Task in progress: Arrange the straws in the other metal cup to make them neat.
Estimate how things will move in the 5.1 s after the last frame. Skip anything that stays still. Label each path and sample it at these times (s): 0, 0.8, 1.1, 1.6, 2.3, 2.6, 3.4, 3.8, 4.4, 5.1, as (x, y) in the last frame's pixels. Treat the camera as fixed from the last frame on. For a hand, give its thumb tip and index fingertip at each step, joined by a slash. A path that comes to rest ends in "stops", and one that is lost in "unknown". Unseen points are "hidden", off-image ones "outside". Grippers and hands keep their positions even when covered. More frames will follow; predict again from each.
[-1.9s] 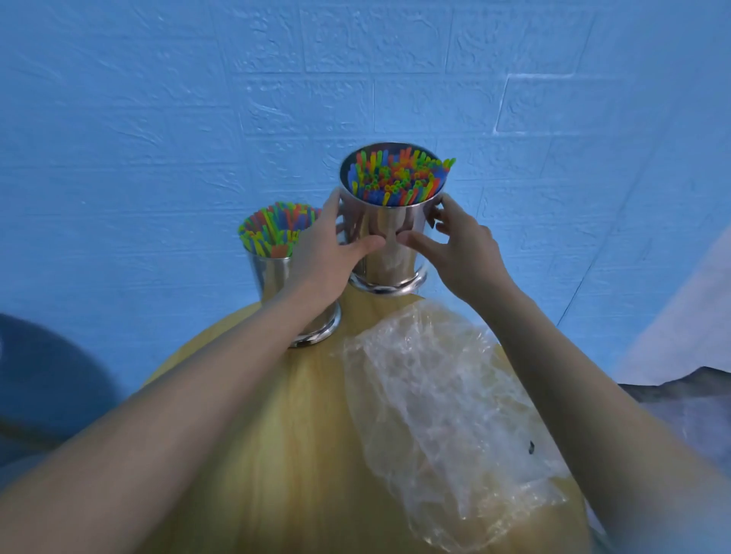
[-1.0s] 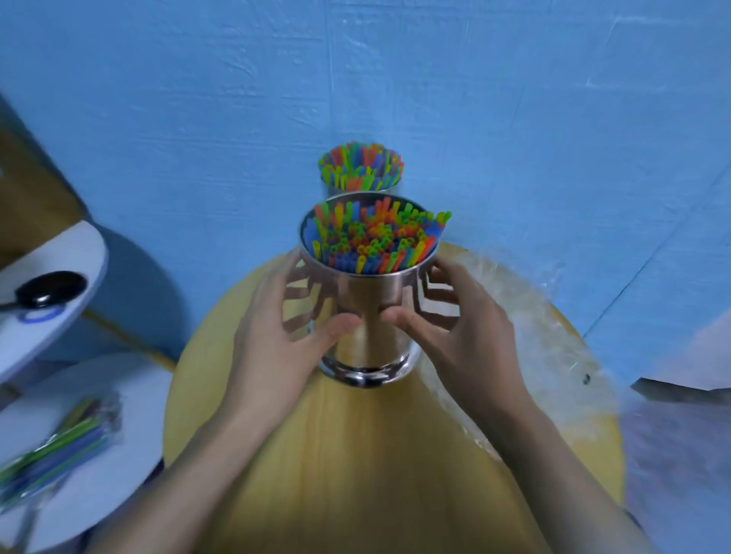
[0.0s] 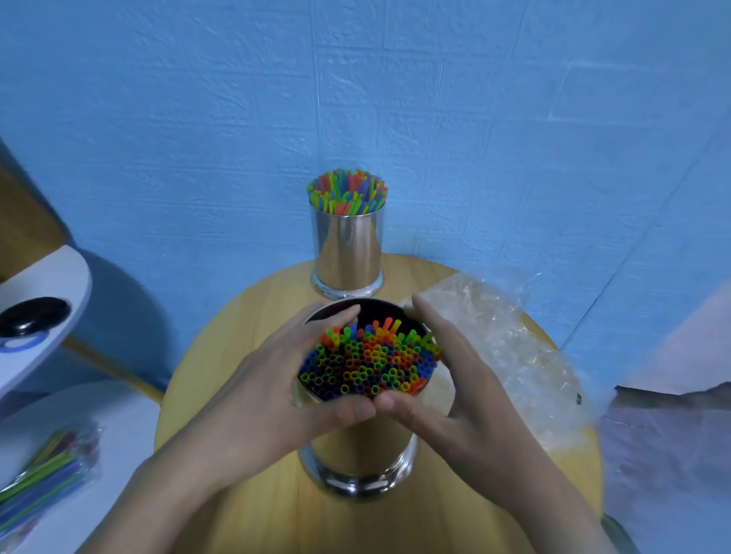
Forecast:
bunch of multicoloured straws: (368, 360) (374, 342) (375, 333) (375, 333) (381, 334) (380, 335) (374, 327) (374, 363) stops
red straw: hidden hidden hidden hidden hidden hidden (410, 350) (408, 336) (383, 295) (417, 331)
right hand: (383, 406)/(411, 295) (381, 369)/(388, 316) (395, 360)/(409, 307) (424, 357)/(435, 348) (415, 342)/(424, 322) (417, 343)/(429, 318) (402, 340)/(413, 335) (407, 324)/(417, 312) (416, 332)/(412, 318) (417, 343)/(433, 288)

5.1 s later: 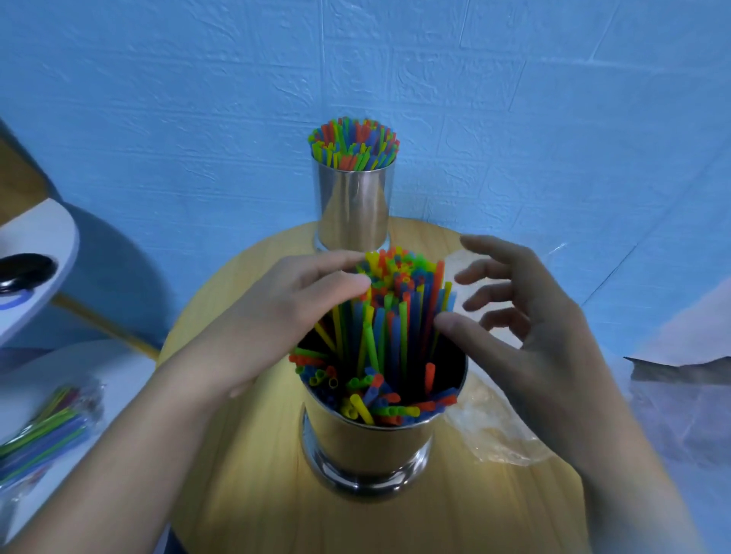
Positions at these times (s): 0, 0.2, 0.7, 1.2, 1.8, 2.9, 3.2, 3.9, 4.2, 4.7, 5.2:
bunch of multicoloured straws: (380, 337) (394, 359) (399, 371) stops
yellow straw: hidden hidden (410, 308) (421, 298) (412, 255) hidden hidden hidden hidden hidden hidden
pair of yellow straws: hidden hidden hidden hidden (376, 283) (385, 266) (359, 224) (471, 261) (532, 281) (456, 320) (441, 352)
left hand: (367, 279)/(393, 271) (388, 296)/(412, 302) (418, 305)/(422, 299) (434, 296)/(423, 298) (285, 194)/(296, 202) (377, 227)/(383, 229) (248, 138)/(263, 145) (362, 240)/(385, 240) (388, 289)/(408, 280) (398, 290)/(419, 291) (414, 286)/(419, 286)
right hand: (434, 316)/(456, 254) (471, 292)/(430, 261) (473, 308)/(431, 306) (472, 307)/(435, 310) (457, 303)/(451, 262) (474, 275)/(451, 269) (470, 276)/(454, 266) unknown

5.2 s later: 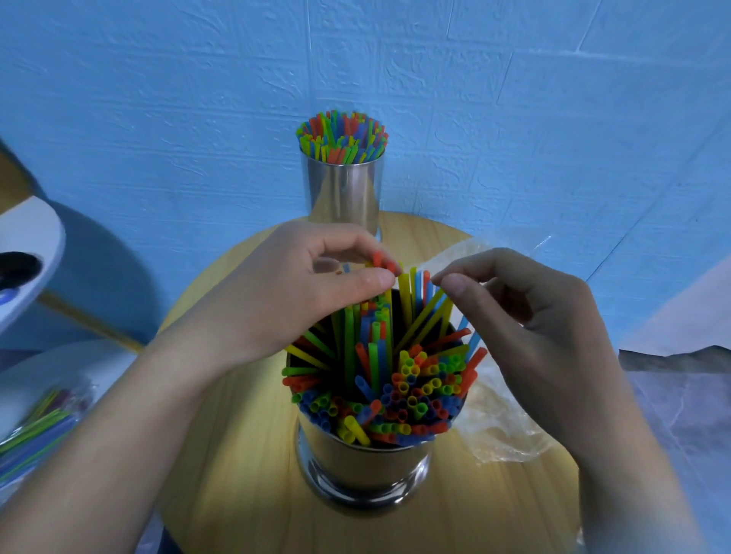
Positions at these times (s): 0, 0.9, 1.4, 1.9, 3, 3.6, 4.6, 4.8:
red straw: (380, 272) (393, 274) (435, 289) hidden (453, 298) (434, 326) stops
small bunch of yellow straws: (407, 297) (407, 297) (407, 297) (407, 297) (407, 297) (407, 297) (429, 304) (424, 292)
left hand: (399, 276)/(404, 276) (290, 186)/(295, 193) (329, 203)/(335, 216) unknown
right hand: (449, 282)/(437, 295) (440, 295)/(429, 263) (458, 307)/(444, 285) unknown

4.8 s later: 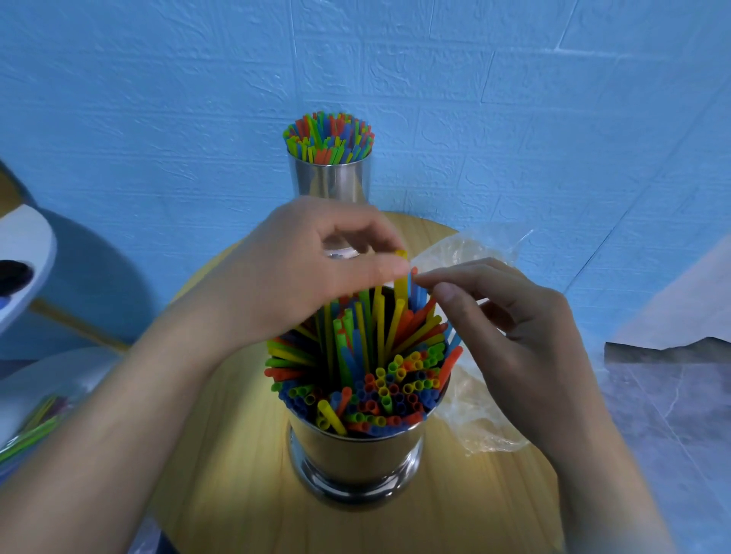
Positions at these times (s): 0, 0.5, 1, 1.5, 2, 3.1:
small bunch of yellow straws: (401, 283) (317, 200) (401, 239) (388, 228) hidden (398, 322)
left hand: (415, 271)/(406, 263) (204, 127)/(209, 136) (274, 202)/(284, 209) (265, 212)/(272, 216) (343, 255)/(359, 242) (347, 283)/(363, 284)
right hand: (442, 287)/(415, 285) (426, 288)/(433, 260) (459, 262)/(438, 248) (426, 261)/(435, 236) unknown

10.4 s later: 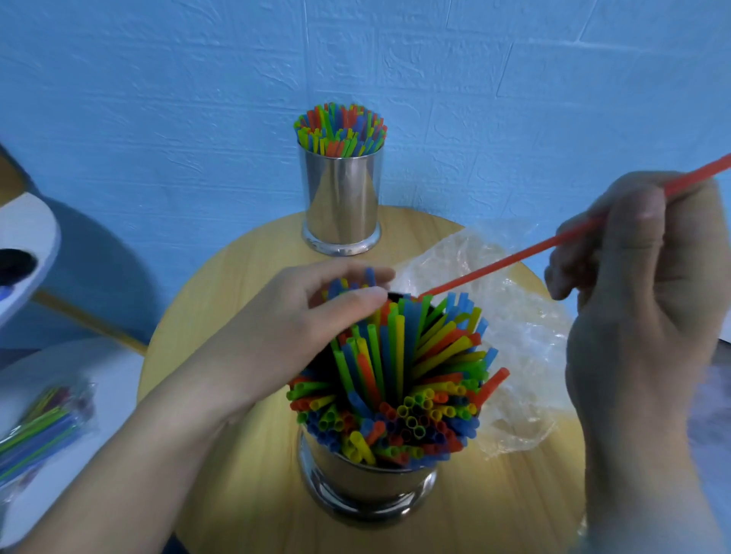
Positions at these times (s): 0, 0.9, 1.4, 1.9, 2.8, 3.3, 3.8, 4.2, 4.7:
yellow straw: hidden hidden hidden hidden hidden hidden (391, 263) (387, 233) (388, 239)

